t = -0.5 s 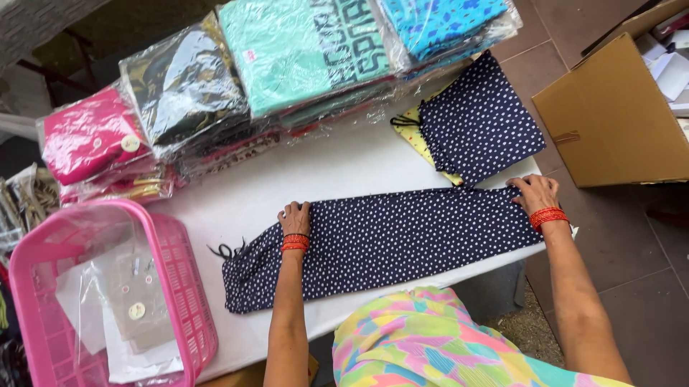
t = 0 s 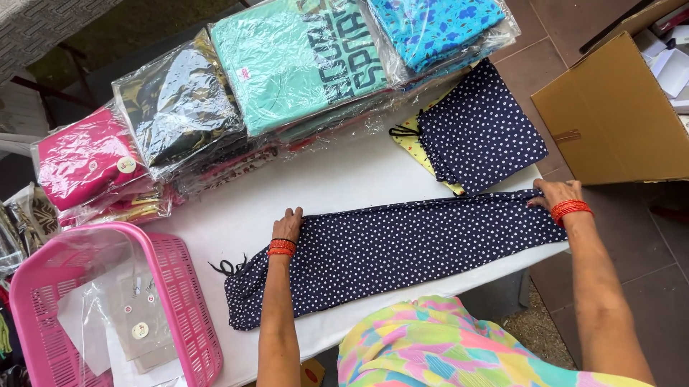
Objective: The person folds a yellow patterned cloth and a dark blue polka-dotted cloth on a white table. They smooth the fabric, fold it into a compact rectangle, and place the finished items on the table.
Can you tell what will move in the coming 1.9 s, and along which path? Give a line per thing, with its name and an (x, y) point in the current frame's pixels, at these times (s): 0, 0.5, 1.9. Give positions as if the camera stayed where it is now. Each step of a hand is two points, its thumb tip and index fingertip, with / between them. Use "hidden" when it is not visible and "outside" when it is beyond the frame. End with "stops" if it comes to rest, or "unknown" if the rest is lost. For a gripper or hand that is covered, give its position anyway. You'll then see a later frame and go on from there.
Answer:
left hand: (302, 219)/(299, 216) (295, 221)/(299, 211) (284, 249)/(270, 232)
right hand: (527, 203)/(533, 189) (551, 185)/(558, 179) (468, 275)/(481, 249)

